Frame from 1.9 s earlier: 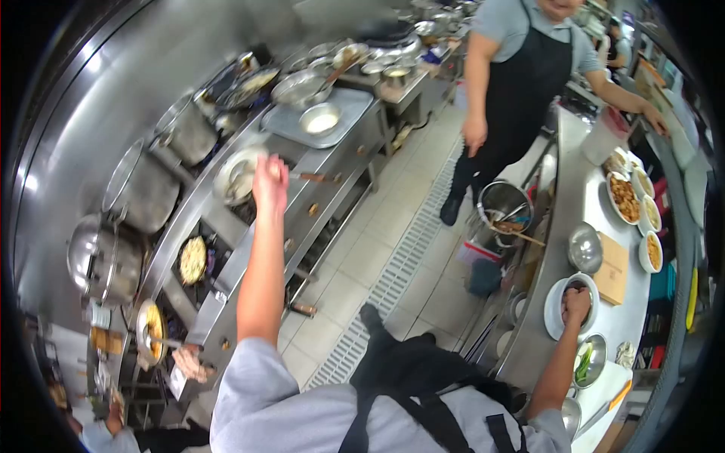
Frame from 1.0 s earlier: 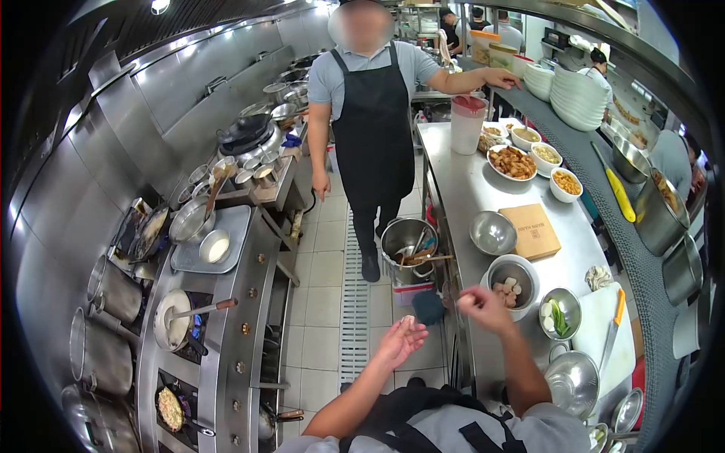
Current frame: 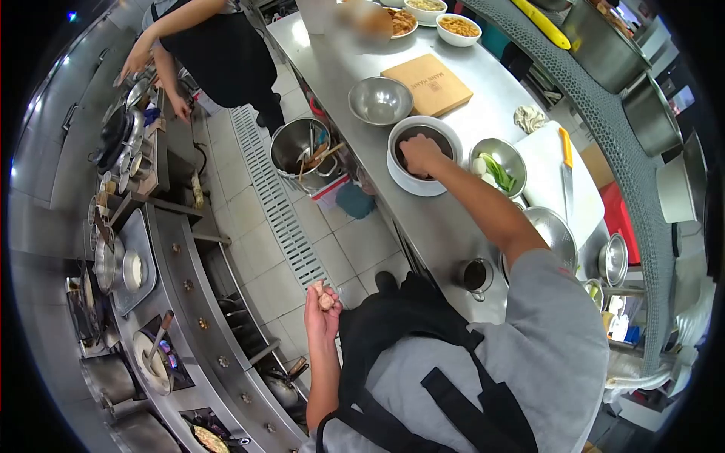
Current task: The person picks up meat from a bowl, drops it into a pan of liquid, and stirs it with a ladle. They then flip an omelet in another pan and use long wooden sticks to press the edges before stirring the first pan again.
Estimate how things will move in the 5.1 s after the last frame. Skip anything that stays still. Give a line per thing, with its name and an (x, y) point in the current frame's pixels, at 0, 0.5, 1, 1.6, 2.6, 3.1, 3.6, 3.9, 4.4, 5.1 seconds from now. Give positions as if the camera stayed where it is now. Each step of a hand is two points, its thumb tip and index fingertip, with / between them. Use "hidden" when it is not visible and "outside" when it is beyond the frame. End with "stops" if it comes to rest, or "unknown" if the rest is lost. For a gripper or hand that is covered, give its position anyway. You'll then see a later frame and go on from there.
small steel bowl: (423, 147) (423, 147) (423, 147) (423, 147) (423, 147) (423, 147) (419, 142) (421, 140) (419, 139) (421, 122)
handful of meat pieces: (325, 298) (323, 287) (223, 324) (153, 388) (148, 359) hidden hidden hidden hidden hidden
pink and white meatballs: (422, 156) (422, 156) (422, 156) (422, 156) (422, 156) (422, 156) (422, 156) (427, 143) (428, 136) (430, 125)
left hand: (308, 289)/(321, 282) (307, 277)/(317, 270) (207, 328)/(217, 305) (144, 388)/(144, 386) (133, 356)/(136, 357) (92, 332)/(86, 329) (373, 165)/(375, 147) (436, 158)/(418, 137) (434, 167)/(416, 143) (431, 140)/(416, 121)
right hand: (412, 164)/(412, 155) (435, 118)/(427, 115) (209, 346)/(199, 343) (169, 334)/(162, 324) (154, 350)/(158, 349) (149, 314)/(149, 304) (435, 147)/(431, 144) (456, 146)/(458, 150) (439, 133)/(440, 134) (452, 121)/(451, 129)

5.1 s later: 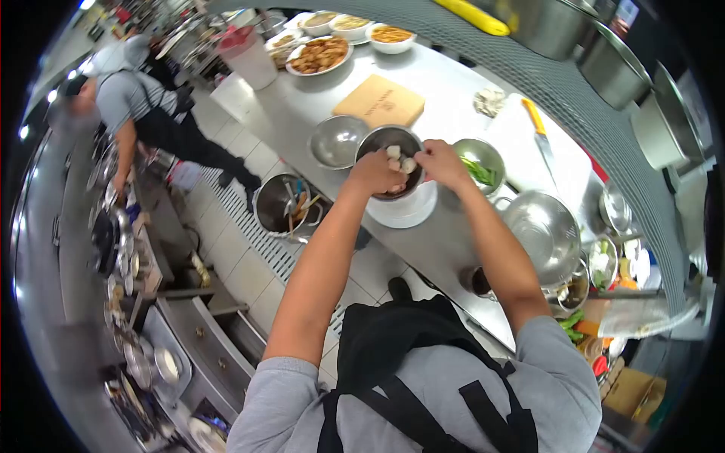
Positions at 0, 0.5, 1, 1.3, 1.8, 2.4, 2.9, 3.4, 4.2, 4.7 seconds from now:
small steel bowl: (390, 162) (190, 272) (173, 429) (198, 446) (200, 447) (197, 446) outside (178, 384) (602, 265) hidden
pink and white meatballs: (399, 163) (199, 279) (175, 425) (205, 443) (208, 439) (201, 447) hidden hidden hidden hidden
left hand: (404, 180)/(384, 163) (203, 294)/(188, 284) (181, 428)/(173, 428) (208, 445)/(205, 447) (218, 448)/(214, 448) outside (213, 445)/(207, 443) outside (335, 361)/(330, 351) (374, 422)/(370, 421)
right hand: (418, 156)/(420, 162) (195, 270)/(196, 272) (167, 424)/(171, 422) (191, 441)/(189, 436) (192, 442)/(189, 439) (191, 443)/(187, 439) (191, 449)/(188, 446) (176, 381)/(180, 380) (615, 203)/(617, 204) (590, 174)/(579, 158)

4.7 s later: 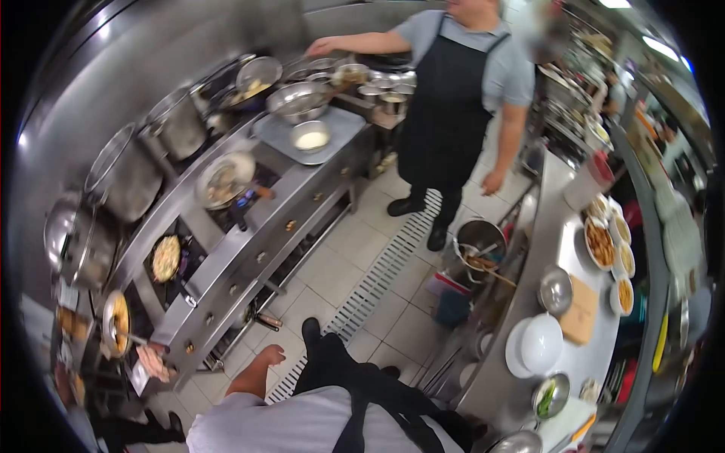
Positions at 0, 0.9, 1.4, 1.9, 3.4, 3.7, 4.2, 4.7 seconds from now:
steel ladle with wooden handle: (242, 185) (233, 178) (247, 154) (231, 163) (109, 144) (108, 144) (108, 132) (154, 117)
left hand: (285, 361)/(283, 355) (289, 399)/(287, 403) (286, 370)/(283, 370) (262, 394)/(263, 394) (285, 408)/(285, 408) (289, 408)/(290, 408) (280, 419)/(280, 419) (269, 408)/(271, 407)
right hand: outside/(585, 451) (242, 185)/(246, 187) (266, 167)/(262, 160) (245, 184)/(245, 184) (105, 126)/(106, 133) (103, 123)/(105, 136) (102, 107)/(107, 125) (155, 91)/(152, 110)

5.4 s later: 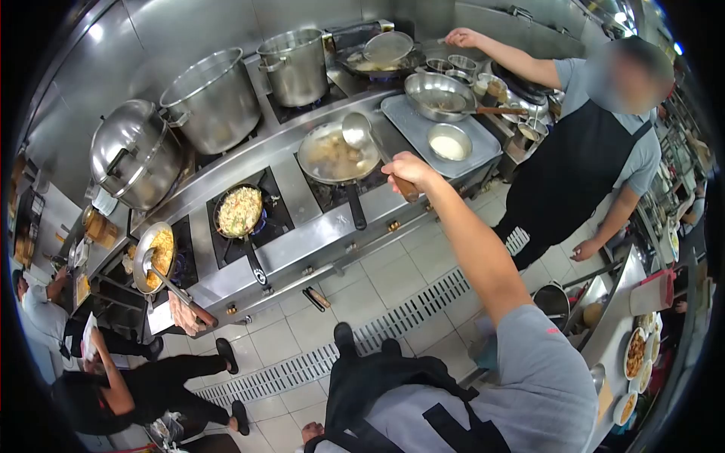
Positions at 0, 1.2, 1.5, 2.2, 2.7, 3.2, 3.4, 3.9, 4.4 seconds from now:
steel ladle with wooden handle: (381, 152) (380, 172) stops
small black frying pan: (240, 213) (240, 213) (240, 213) (240, 215) (236, 220) (238, 222) (243, 218) (178, 220) (136, 390)
omelet: (239, 211) (239, 211) (239, 211) (239, 213) (235, 218) (236, 220) (241, 217) (178, 219) (136, 390)

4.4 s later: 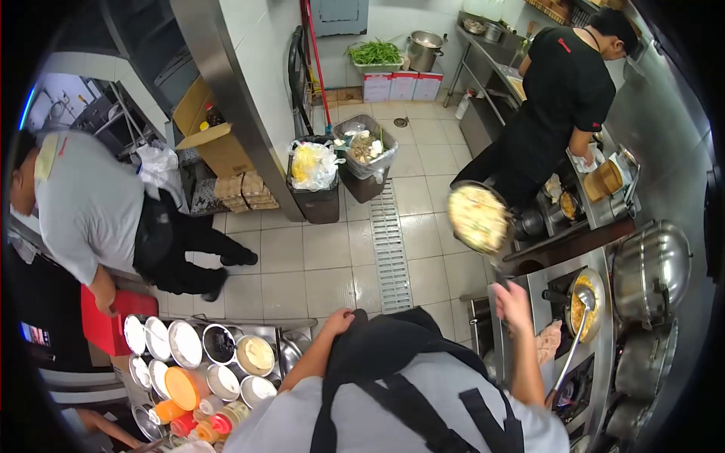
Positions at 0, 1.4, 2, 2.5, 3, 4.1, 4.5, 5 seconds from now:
small black frying pan: (478, 221) (385, 112) (392, 120) (537, 255) (597, 410) (577, 397) stops
omelet: (477, 217) (384, 111) (392, 118) (537, 254) (598, 409) (578, 397) stops
left hand: (353, 317)/(351, 312) (345, 323)/(350, 327) (328, 277)/(326, 278) (367, 294)/(367, 294) (400, 331)/(399, 330) (449, 351)/(447, 350) (435, 333)/(432, 336) (436, 337)/(439, 334)
right hand: (496, 286)/(498, 291) (405, 138)/(409, 144) (415, 168)/(419, 175) (516, 343)/(511, 349) outside (555, 418)/(548, 422) (554, 414)/(547, 417) (559, 412)/(554, 415)

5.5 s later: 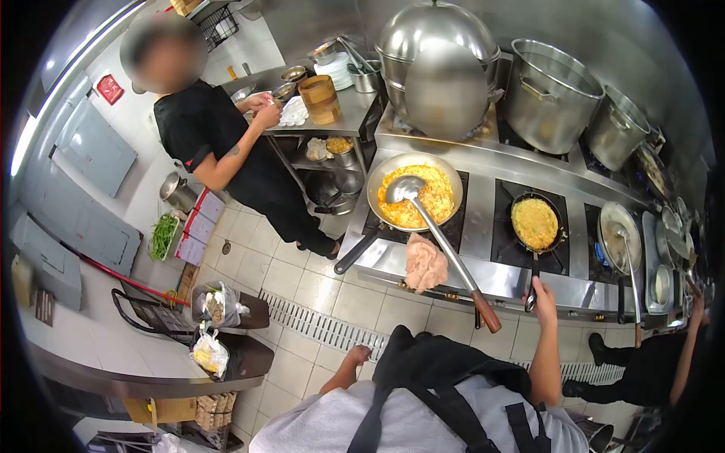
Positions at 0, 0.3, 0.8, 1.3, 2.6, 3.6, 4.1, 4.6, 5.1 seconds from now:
long wooden stick: hidden hidden hidden hidden hidden (616, 446) (661, 382) (657, 303) (628, 251)
long wooden stick: hidden hidden hidden hidden hidden hidden hidden (602, 344) (558, 282)
left hand: (369, 360)/(369, 357) (370, 361)/(372, 358) (382, 350)/(384, 349) (431, 367)/(432, 366) (523, 417)/(513, 418) (557, 414)/(553, 414) (575, 437)/(578, 430) (566, 403)/(571, 394) (524, 366)/(529, 356)
right hand: (537, 280)/(533, 287) (516, 347)/(512, 350) (491, 381)/(493, 383) (503, 408)/(498, 416) (629, 417)/(626, 415) (625, 426)/(626, 424) (619, 418)/(614, 417) (607, 384)/(601, 386) (596, 337)/(595, 330)

